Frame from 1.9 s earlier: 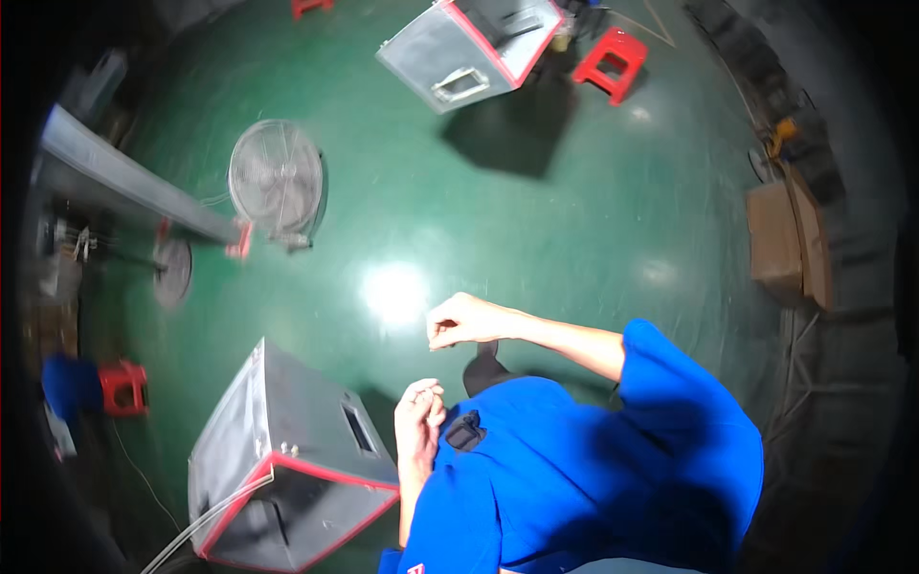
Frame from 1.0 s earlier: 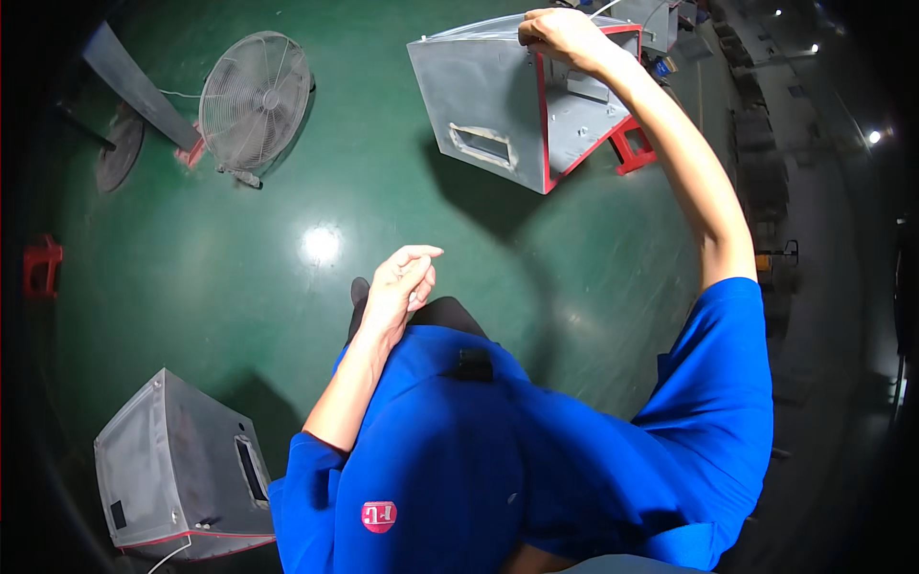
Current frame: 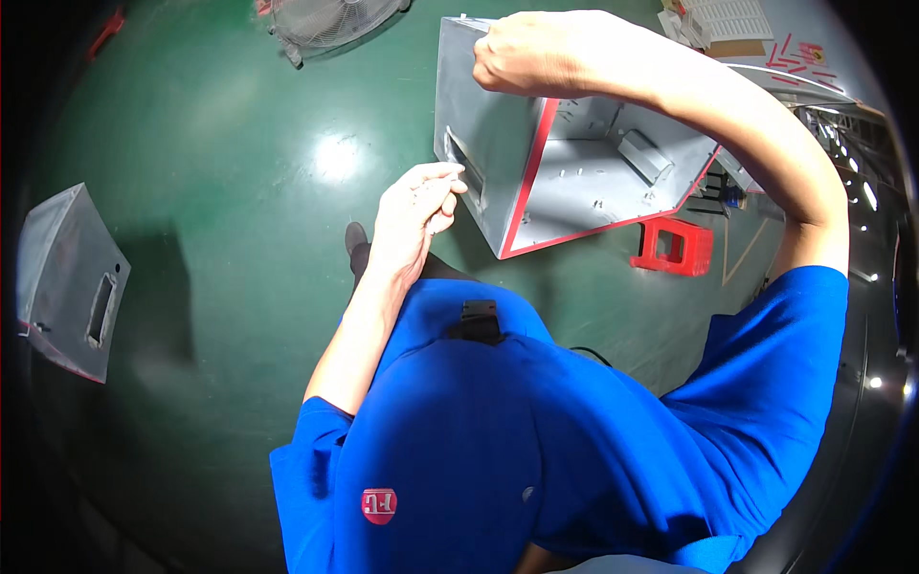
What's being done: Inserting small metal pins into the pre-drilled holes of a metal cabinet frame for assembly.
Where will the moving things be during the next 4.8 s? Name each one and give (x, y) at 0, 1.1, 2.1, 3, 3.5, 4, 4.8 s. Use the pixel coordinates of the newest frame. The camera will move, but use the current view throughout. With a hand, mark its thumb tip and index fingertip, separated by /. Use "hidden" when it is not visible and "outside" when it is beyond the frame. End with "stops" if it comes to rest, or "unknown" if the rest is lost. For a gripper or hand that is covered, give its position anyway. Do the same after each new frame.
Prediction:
handful of small pins: (435, 208) (481, 228) (451, 247) (482, 350) (586, 348) (684, 332) (679, 330)
gray metal cabinet with red edging: (553, 143) (577, 240) (589, 217) (649, 241) (664, 259) (664, 259) (591, 244)
left hand: (449, 182)/(456, 169) (451, 189)/(495, 197) (445, 221)/(456, 210) (461, 326)/(479, 317) (561, 315)/(584, 342) (687, 298)/(684, 337) (684, 310)/(689, 311)
right hand: (511, 68)/(513, 56) (474, 204)/(473, 186) (473, 186)/(468, 168) (496, 266)/(488, 239) (626, 347)/(624, 319) (701, 324)/(701, 314) (716, 295)/(717, 291)

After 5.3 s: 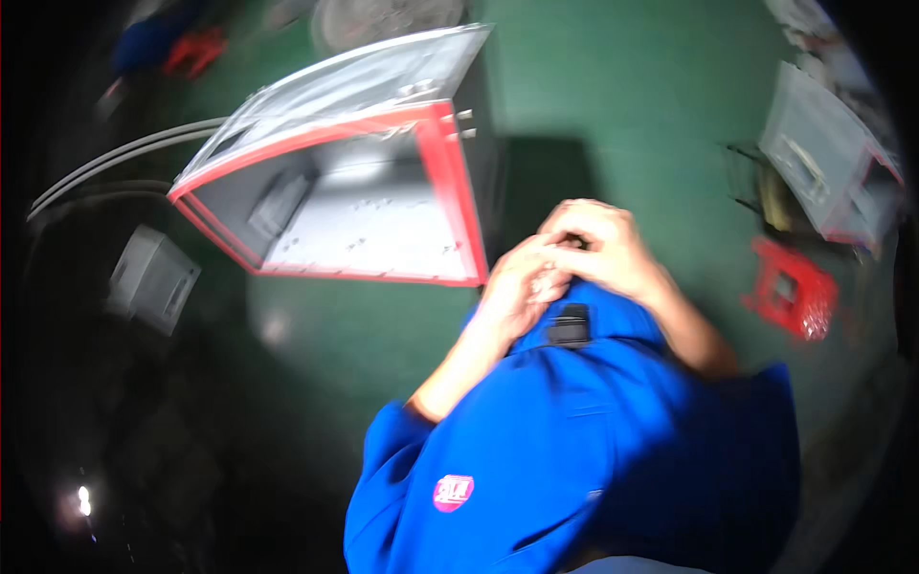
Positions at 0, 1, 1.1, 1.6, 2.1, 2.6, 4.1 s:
handful of small pins: (540, 284) (690, 156) (696, 148) (785, 163) (781, 152) (809, 166) (795, 158)
gray metal cabinet with red edging: (830, 158) (806, 130) (804, 127) (808, 120) (805, 112) (781, 102) (781, 102)
left hand: (555, 248)/(568, 242) (696, 140)/(706, 144) (702, 136)/(711, 138) (795, 155)/(796, 152) (780, 129)/(782, 127) (806, 143)/(812, 139) (790, 139)/(796, 136)
right hand: (549, 250)/(554, 240) (836, 108)/(838, 105) (835, 104)/(836, 102) (825, 93)/(824, 89) (808, 75)/(809, 68) (822, 161)/(821, 154) (820, 100)/(816, 96)

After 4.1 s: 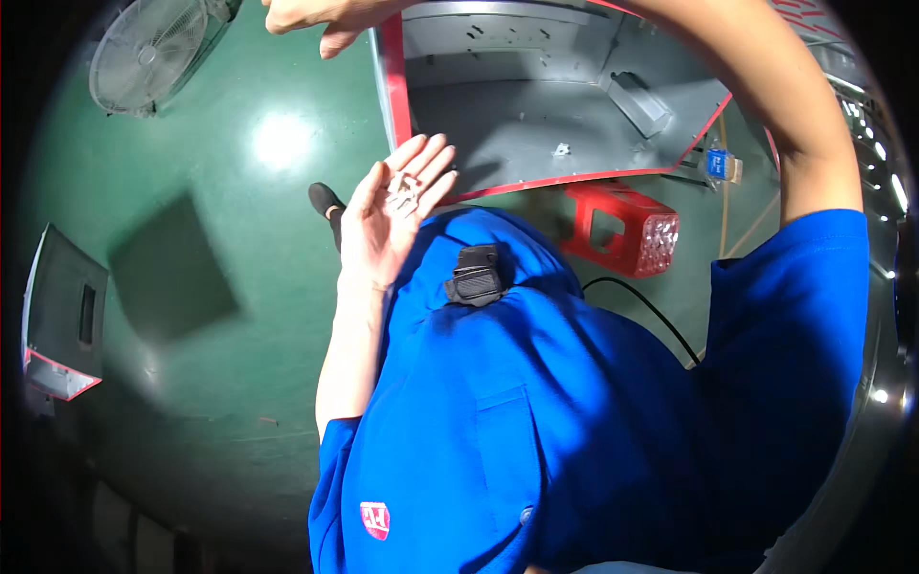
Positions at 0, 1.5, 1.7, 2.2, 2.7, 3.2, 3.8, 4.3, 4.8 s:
left hand: (375, 160)/(423, 137) (619, 193)/(614, 205) (611, 191)/(609, 202) (643, 181)/(641, 191) (638, 181)/(638, 194) (545, 175)/(561, 182) unknown
right hand: (355, 39)/(351, 37) (660, 125)/(659, 123) (647, 116)/(645, 117) (646, 128)/(649, 124) (752, 145)/(746, 148) (482, 95)/(481, 92) (462, 101)/(460, 94) (462, 97)/(456, 98) (457, 108)/(459, 102)

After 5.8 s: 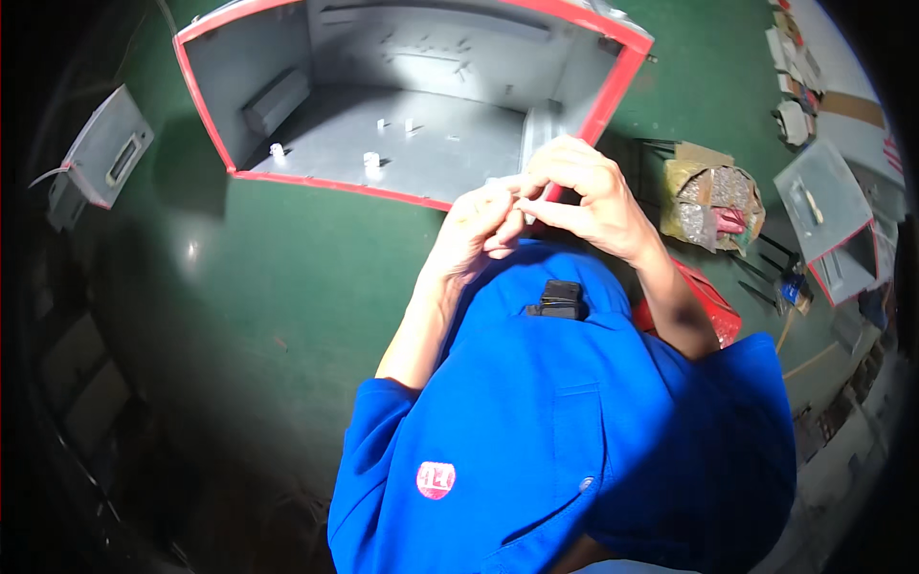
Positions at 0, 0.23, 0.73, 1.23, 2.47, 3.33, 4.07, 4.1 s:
handful of small pins: (498, 225) hidden hidden hidden hidden (806, 228) (809, 178) (807, 177)
gray metal cabinet with red edging: (409, 93) (405, 84) (412, 65) (456, 72) (594, 8) stops
left hand: (508, 191)/(536, 179) (543, 167)/(544, 146) (536, 163)/(533, 142) (530, 158)/(528, 139) (738, 226)/(743, 237) (811, 209)/(815, 216) (808, 153)/(822, 169) (805, 153)/(820, 169)
right hand: (534, 204)/(536, 191) (637, 129)/(641, 123) (591, 70)/(595, 70) (583, 58)/(582, 69) (741, 262)/(740, 246) (830, 232)/(829, 227) (822, 183)/(824, 181) (820, 182)/(823, 180)

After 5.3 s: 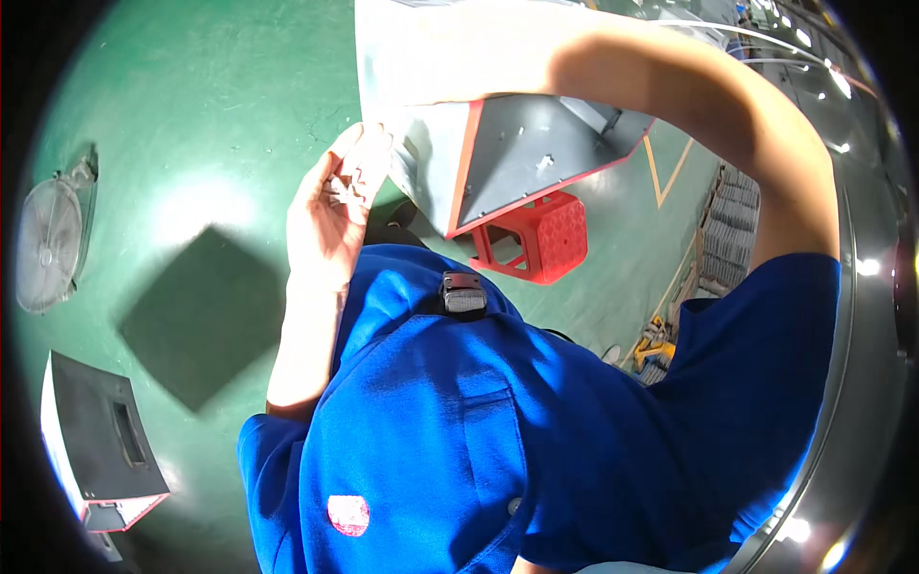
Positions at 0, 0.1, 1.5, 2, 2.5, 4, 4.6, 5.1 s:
handful of small pins: (346, 187) (351, 190) (516, 188) (534, 177) hidden hidden hidden hidden
left hand: (325, 153)/(361, 130) (331, 154)/(365, 131) (509, 155)/(530, 158) (528, 136)/(544, 149) (516, 139)/(528, 147) (574, 145)/(584, 144) (602, 132)/(605, 132) (610, 120)/(609, 119)
right hand: (439, 92)/(406, 87) (438, 93)/(406, 86) (532, 179)/(541, 166) (558, 169)/(559, 156) (562, 167)/(562, 158) (604, 159)/(600, 152) (614, 150)/(623, 136) (623, 130)/(626, 126)

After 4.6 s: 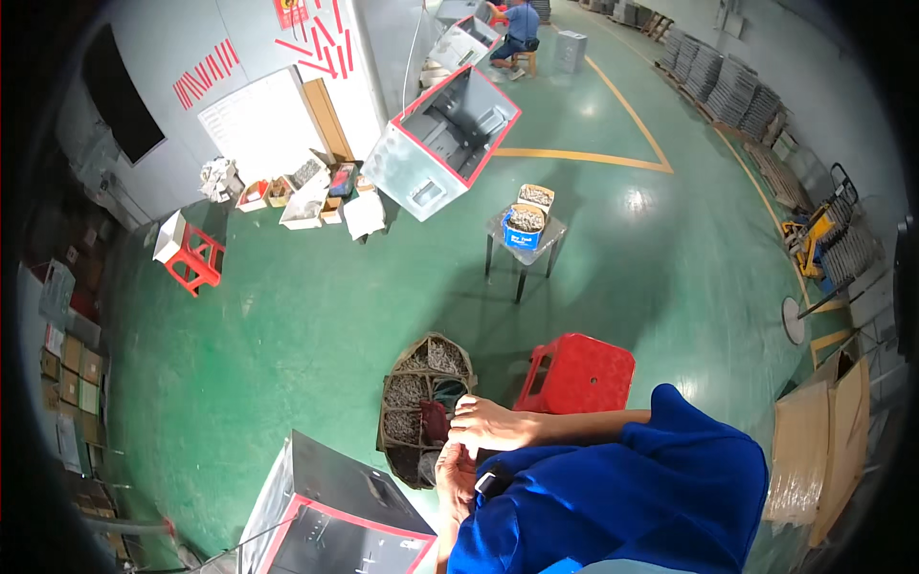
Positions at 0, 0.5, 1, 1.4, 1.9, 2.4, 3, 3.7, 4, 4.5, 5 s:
handful of small pins: hidden hidden hidden (464, 373) (456, 370) (448, 381) (457, 389) (463, 395) (464, 397) (449, 394) (448, 404)
gray metal cabinet with red edging: (441, 141) (441, 141) (441, 141) (441, 141) (423, 181) (430, 203) (436, 212) (427, 222) (421, 230) (436, 256) (414, 300)
left hand: (454, 443)/(457, 436) (443, 433)/(448, 423) (425, 405)/(432, 402) (449, 362)/(453, 358) (440, 372)/(443, 366) (433, 383)/(435, 376) (443, 390)/(444, 384) (447, 394)/(454, 388) (447, 395)/(455, 387) (432, 399)/(435, 376) (433, 407)/(440, 392)
right hand: (469, 454)/(459, 439) (452, 437)/(452, 428) (429, 392)/(436, 390) (419, 192)/(419, 191) (388, 171)/(386, 172) (406, 192)/(406, 188) (446, 199)/(439, 201) (455, 241)/(446, 237) (467, 265)/(459, 265) (473, 288)/(471, 285) (447, 369)/(442, 366)

